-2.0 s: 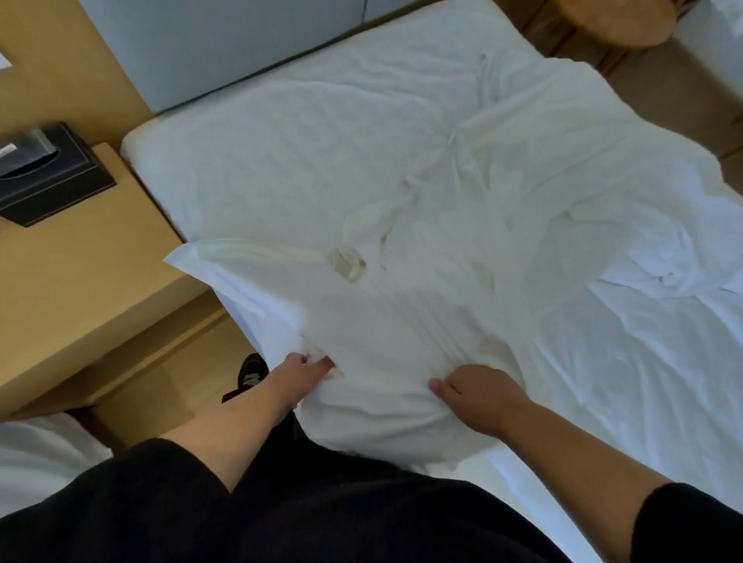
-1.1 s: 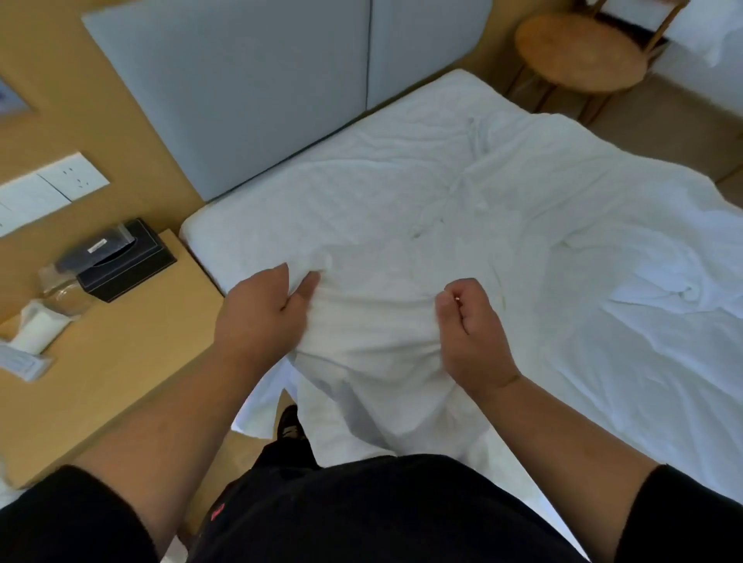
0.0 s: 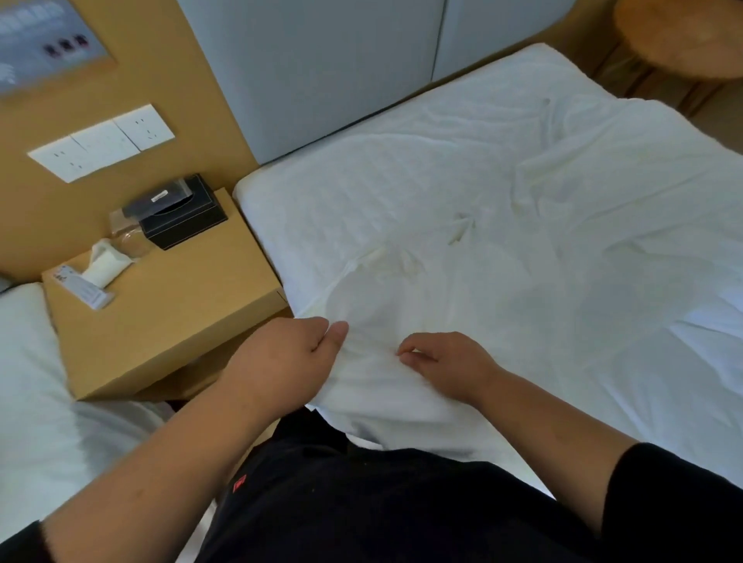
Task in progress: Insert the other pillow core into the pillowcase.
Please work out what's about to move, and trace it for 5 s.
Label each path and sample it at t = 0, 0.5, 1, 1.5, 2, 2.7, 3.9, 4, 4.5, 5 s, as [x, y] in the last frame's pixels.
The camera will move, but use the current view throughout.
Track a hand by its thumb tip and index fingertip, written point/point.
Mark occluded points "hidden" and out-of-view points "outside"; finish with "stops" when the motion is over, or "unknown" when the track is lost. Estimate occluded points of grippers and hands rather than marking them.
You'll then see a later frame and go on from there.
white duvet cover: [499, 279] [531, 289] [544, 297] [499, 294] [505, 310] [520, 300] [503, 317] [509, 320] [564, 297] [729, 228]
left hand: [339, 316]/[307, 358] [388, 355]/[352, 377] [413, 379]/[399, 392] [356, 316]/[339, 341] [388, 386]/[380, 385] [392, 374]/[374, 386] [414, 400]/[399, 386] [414, 407]/[402, 398] unknown
right hand: [404, 356]/[398, 357] [486, 358]/[494, 381] [465, 428]/[478, 408] [424, 379]/[417, 375] [521, 414]/[570, 434] [453, 430]/[451, 430] [494, 431]/[555, 460] [492, 428]/[534, 459] unknown

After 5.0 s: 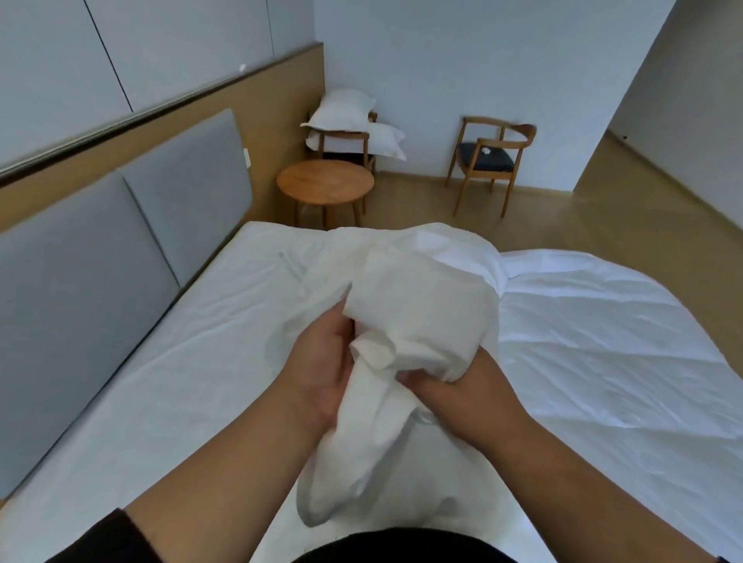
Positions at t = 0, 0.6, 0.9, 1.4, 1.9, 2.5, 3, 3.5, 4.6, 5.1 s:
white duvet cover: [401, 331] [343, 315] [376, 323] [391, 324] [398, 325] [365, 324] [353, 331] [355, 333] [381, 334] [389, 342]
left hand: [360, 303]/[385, 298] [326, 359]/[334, 315] [356, 337]/[343, 351] [370, 325]/[359, 341] [386, 324]/[372, 331] [359, 335]/[353, 344] [331, 329]/[332, 343] [341, 401]/[348, 383] [380, 313]/[374, 323] [398, 350]/[398, 353]
right hand: [386, 378]/[391, 335] [354, 345]/[345, 351] [409, 336]/[440, 328] [461, 360]/[447, 371] [412, 398]/[430, 436] [383, 370]/[375, 367] [395, 350]/[390, 357] [391, 351]/[388, 360] [382, 408]/[381, 425] [412, 331]/[431, 330]

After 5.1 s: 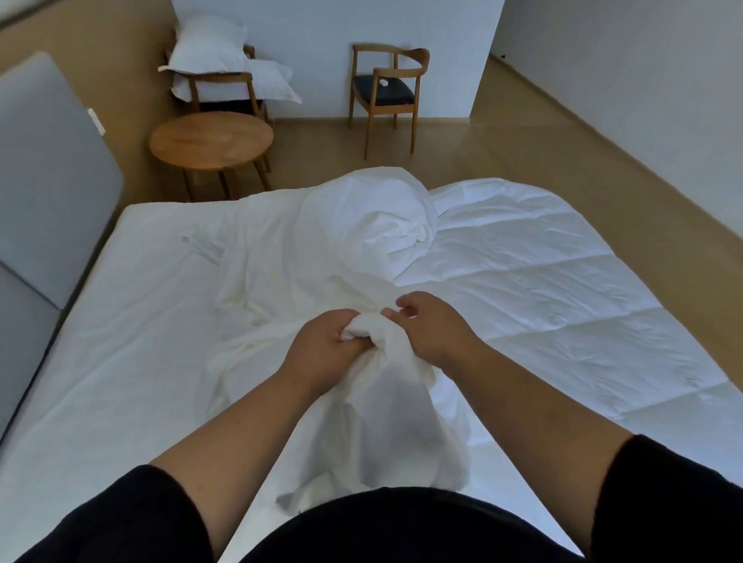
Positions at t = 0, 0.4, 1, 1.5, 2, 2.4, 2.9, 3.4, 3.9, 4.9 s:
white duvet cover: [360, 325] [357, 323] [354, 311] [325, 319] [315, 326] [322, 329] [327, 318] [332, 311] [355, 310] [329, 304]
left hand: [373, 332]/[376, 337] [371, 341]/[357, 359] [349, 319]/[364, 302] [332, 322]/[334, 307] [300, 339]/[306, 346] [350, 413]/[343, 423] [323, 345]/[323, 336] [333, 329]/[330, 329] [350, 306]/[360, 302] [331, 326]/[338, 338]
right hand: [382, 306]/[397, 297] [403, 294]/[407, 314] [426, 406]/[430, 434] [354, 354]/[337, 342] [338, 342]/[341, 360] [369, 296]/[381, 302] [341, 327]/[332, 321] [394, 314]/[390, 335] [406, 437]/[417, 448] [374, 335]/[386, 348]

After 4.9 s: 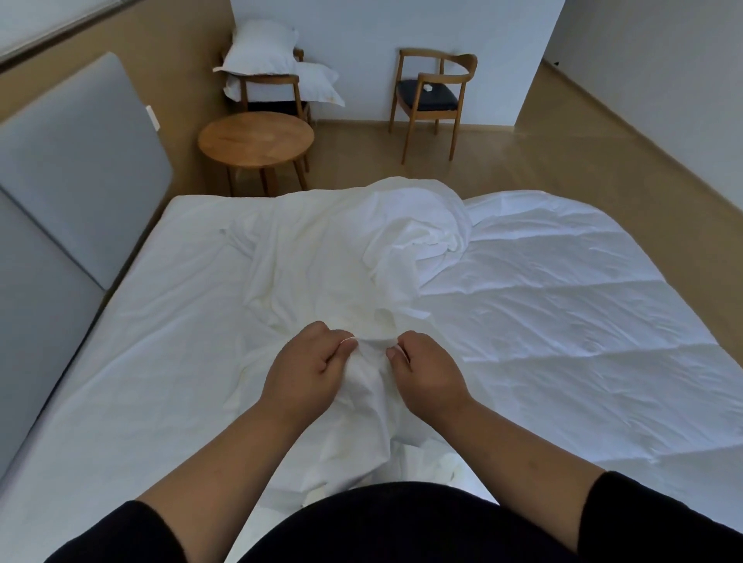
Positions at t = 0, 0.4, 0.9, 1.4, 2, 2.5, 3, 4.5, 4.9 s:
white duvet cover: [348, 313] [348, 319] [346, 318] [345, 333] [358, 338] [369, 317] [346, 319] [358, 313] [362, 320]
left hand: [348, 338]/[354, 350] [340, 384]/[337, 364] [362, 361]/[362, 362] [377, 385]/[393, 393] [372, 333]/[390, 340] [364, 357]/[387, 342] [330, 317]/[332, 319] [379, 358]/[403, 342] [358, 349]/[352, 364]
right hand: [392, 349]/[403, 365] [400, 342]/[401, 356] [403, 349]/[403, 376] [410, 415]/[418, 448] [376, 470]/[371, 487] [384, 363]/[376, 356] [379, 338]/[368, 318] [378, 337]/[378, 347] [374, 346]/[375, 356]

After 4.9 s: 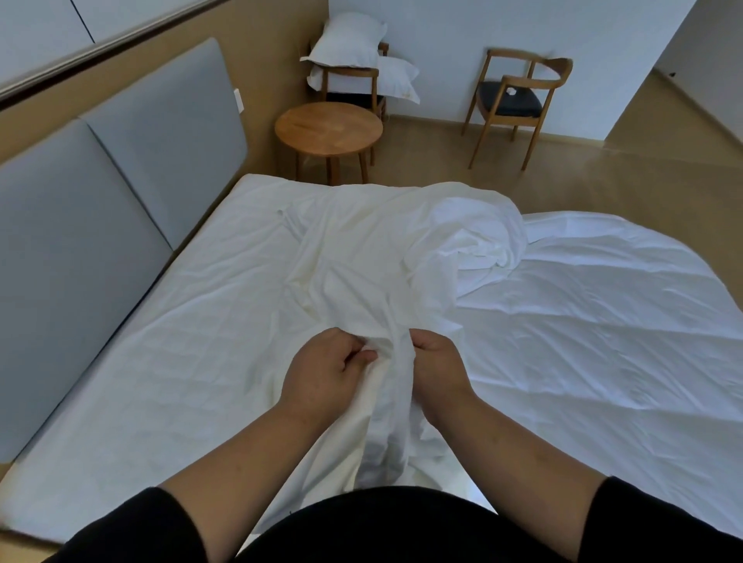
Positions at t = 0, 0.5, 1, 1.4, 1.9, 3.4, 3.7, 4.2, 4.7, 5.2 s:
white duvet cover: [377, 319] [389, 312] [375, 311] [366, 307] [368, 313] [360, 327] [358, 323] [349, 324] [350, 324] [342, 336]
left hand: [368, 347]/[360, 360] [328, 319]/[329, 333] [324, 309]/[337, 309] [324, 314]/[342, 314] [340, 359]/[341, 379] [336, 345]/[349, 351] [338, 348]/[348, 344] [322, 359]/[328, 337] [348, 370]/[350, 368] [356, 414]/[364, 387]
right hand: [384, 348]/[384, 358] [437, 334]/[433, 354] [384, 326]/[371, 298] [376, 320]/[371, 330] [382, 307]/[371, 316] [349, 358]/[339, 364] [344, 346]/[343, 366] [341, 346]/[343, 365] [326, 386]/[344, 366] [440, 428]/[419, 407]

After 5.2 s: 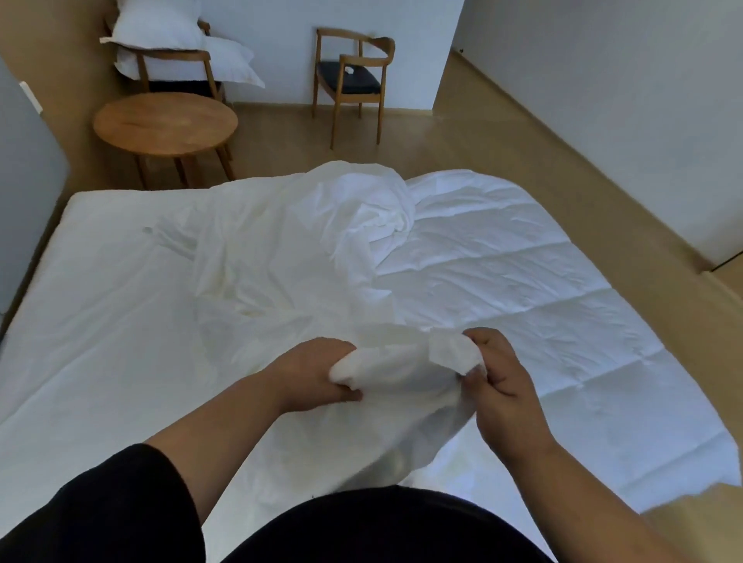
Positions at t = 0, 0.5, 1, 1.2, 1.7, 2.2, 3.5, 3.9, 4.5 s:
white duvet cover: [331, 325] [343, 338] [346, 345] [370, 370] [380, 349] [389, 348] [342, 318] [344, 325] [319, 316]
left hand: [363, 392]/[358, 367] [434, 425]/[406, 407] [427, 437]/[427, 373] [366, 411]/[379, 345] [347, 342]/[333, 367] [378, 354]/[370, 387] [381, 367]/[364, 359] [333, 335]/[335, 341] [311, 309]/[315, 336]
right hand: [462, 363]/[440, 354] [465, 461]/[516, 367] [484, 410]/[490, 390] [522, 420]/[543, 397] [580, 481]/[635, 483] [525, 488]/[533, 426] [421, 384]/[428, 374] [397, 392]/[411, 375] [341, 420]/[364, 415]

